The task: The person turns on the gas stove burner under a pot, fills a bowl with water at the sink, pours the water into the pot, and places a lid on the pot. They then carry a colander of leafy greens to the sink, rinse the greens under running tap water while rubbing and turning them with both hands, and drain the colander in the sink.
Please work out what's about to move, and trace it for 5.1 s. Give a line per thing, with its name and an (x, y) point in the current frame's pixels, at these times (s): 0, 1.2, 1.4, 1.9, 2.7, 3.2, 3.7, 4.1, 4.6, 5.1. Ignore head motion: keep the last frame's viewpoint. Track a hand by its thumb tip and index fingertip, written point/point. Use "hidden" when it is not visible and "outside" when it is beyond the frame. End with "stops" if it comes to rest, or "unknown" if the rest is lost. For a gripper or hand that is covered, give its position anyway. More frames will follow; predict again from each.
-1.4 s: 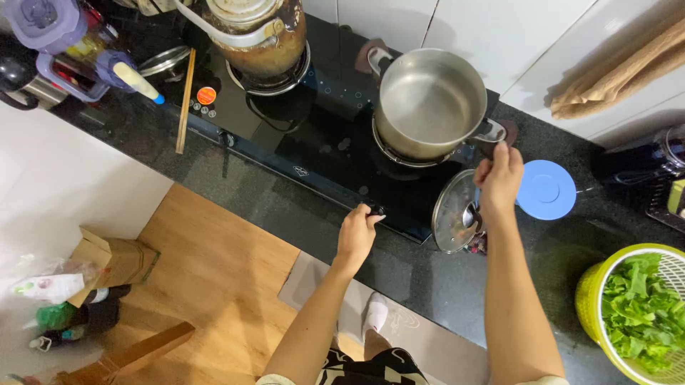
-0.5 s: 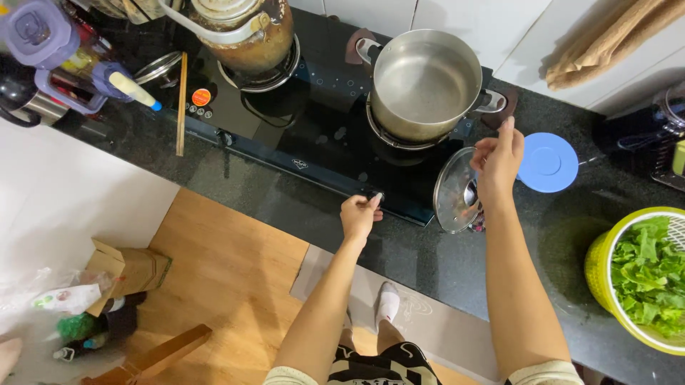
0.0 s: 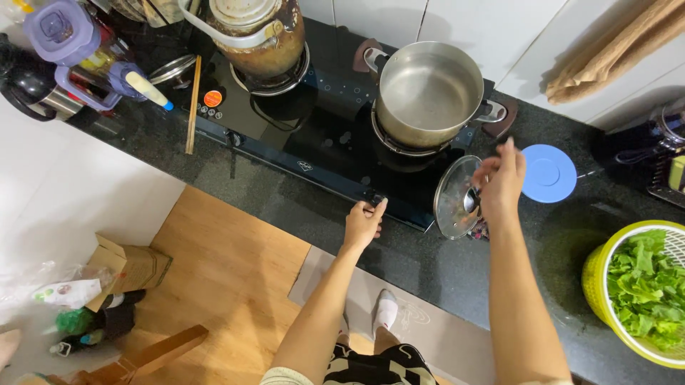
steel two-handled pot: (429, 94) (443, 85) (447, 79) (449, 81) (436, 89) (431, 92) (424, 92) (424, 92) (424, 92) hidden
left hand: (386, 202)/(376, 213) (383, 206)/(375, 206) (385, 208)/(373, 206) (373, 198)/(381, 214) (381, 206)/(378, 217) (382, 209)/(378, 220) (373, 183)/(363, 173) (416, 230)/(420, 205) outside outside
right hand: (511, 143)/(499, 148) (525, 106)/(510, 118) (528, 107)/(513, 118) (530, 108)/(517, 117) (512, 113)/(498, 132) (502, 115)/(494, 138) (512, 138)/(501, 152) (533, 289)/(535, 260) outside outside

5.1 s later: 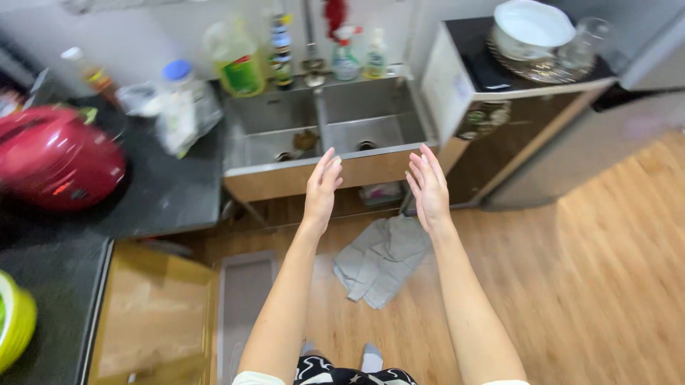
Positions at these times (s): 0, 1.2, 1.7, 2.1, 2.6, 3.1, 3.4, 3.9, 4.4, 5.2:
large white bowl: (532, 28) (532, 28) (558, 39) (566, 32) (555, 20) (531, 17) (512, 21) (471, 30) (386, 87) (271, 211)
left hand: (335, 165)/(332, 150) (519, 14)/(507, 17) (537, 2)/(532, 9) outside outside outside outside outside/(448, 1) (368, 73)/(361, 71) (228, 259)/(224, 236)
right hand: (424, 162)/(423, 147) (602, 39)/(588, 42) (620, 21)/(605, 21) (632, 14)/(612, 14) outside/(602, 1) outside outside/(552, 4) (532, 0)/outside (435, 48)/(417, 49) (303, 167)/(280, 170)

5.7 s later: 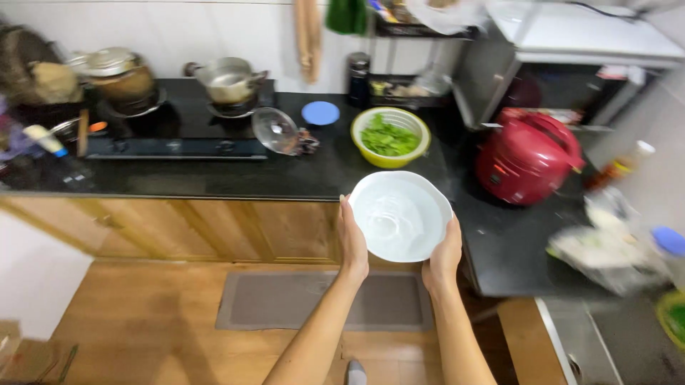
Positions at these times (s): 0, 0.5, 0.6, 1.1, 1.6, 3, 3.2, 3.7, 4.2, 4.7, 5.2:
large white bowl: (400, 216) (308, 156) (293, 146) (232, 100) (223, 67) (242, 59) (243, 60) (241, 63) (242, 65) (240, 64) (237, 61)
left hand: (341, 201)/(356, 192) (249, 153)/(267, 147) (234, 144)/(251, 139) (176, 92)/(196, 94) (171, 56)/(188, 65) (189, 72)/(190, 85) (187, 67)/(188, 80) (187, 67)/(184, 81) (189, 70)/(187, 83) stops
right hand: (454, 220)/(441, 204) (349, 146)/(337, 143) (333, 136)/(322, 132) (267, 93)/(258, 94) (255, 58)/(246, 66) (260, 44)/(260, 51) (261, 46)/(260, 51) (257, 46)/(260, 49) (258, 46)/(261, 50) (254, 43)/(258, 48) (250, 40)/(252, 44)

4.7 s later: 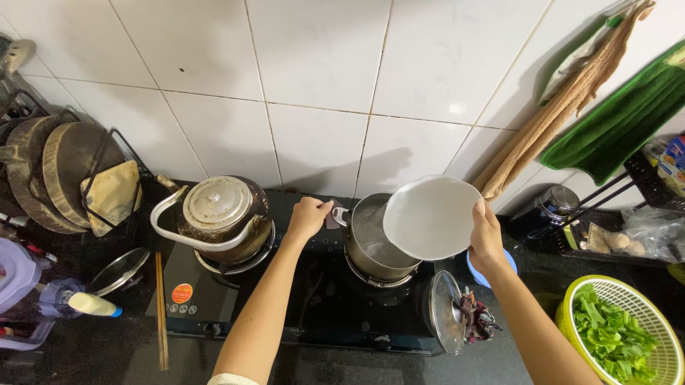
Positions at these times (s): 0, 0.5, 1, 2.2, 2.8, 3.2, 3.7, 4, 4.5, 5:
large white bowl: (432, 217) (432, 215) (427, 208) (399, 180) (392, 184) (420, 182) (486, 312) outside outside hidden
left hand: (332, 203)/(324, 216) (331, 203)/(328, 208) (329, 205)/(327, 207) (362, 168)/(368, 163) (343, 185)/(350, 162) (353, 183)/(342, 165) (458, 306)/(445, 286) outside unknown
right hand: (479, 201)/(467, 195) (474, 196)/(462, 190) (462, 186)/(460, 177) (419, 198)/(405, 166) (420, 215)/(406, 169) (458, 190)/(458, 168) (550, 357)/(518, 331) outside unknown

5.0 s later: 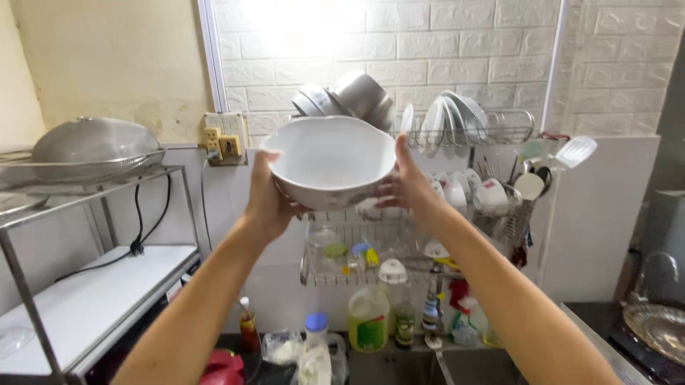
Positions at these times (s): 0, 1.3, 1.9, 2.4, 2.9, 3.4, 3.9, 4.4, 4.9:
large white bowl: (330, 160) (351, 101) (355, 114) (340, 119) (340, 119) hidden hidden hidden hidden
handleless silver metal pot: (361, 94) (400, 61) (392, 64) (371, 87) (371, 87) hidden hidden hidden hidden
left hand: (276, 151)/(299, 158) (344, 119)/(382, 103) (352, 126)/(377, 98) (335, 115)/(333, 102) (338, 220)/(335, 222) outside outside unknown
right hand: (402, 141)/(384, 160) (378, 80)/(388, 86) (377, 88)/(383, 93) (365, 116)/(373, 119) (343, 228)/(340, 226) outside outside unknown

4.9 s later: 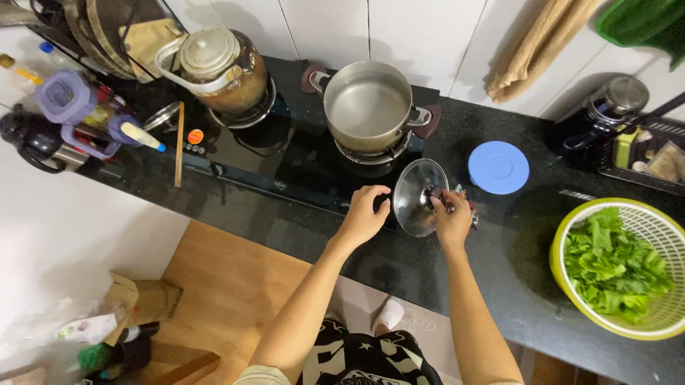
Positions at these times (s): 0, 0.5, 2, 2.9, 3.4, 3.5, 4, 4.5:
glass pot lid: (421, 197) (425, 194) (371, 96) (371, 96) (371, 96) (371, 96) hidden hidden
colander of leafy greens in yellow basin: (621, 267) (621, 267) (621, 267) (621, 267) (627, 284) (651, 295) outside outside
left hand: (388, 204)/(388, 191) (368, 183)/(371, 168) (321, 101)/(324, 82) (561, 251)/(552, 232) (558, 245)/(564, 228) (575, 251)/(581, 237) outside outside
right hand: (434, 199)/(445, 191) (443, 204)/(457, 194) (375, 76)/(387, 57) (672, 370)/(682, 368) (605, 329)/(612, 322) (614, 341)/(622, 333) outside outside

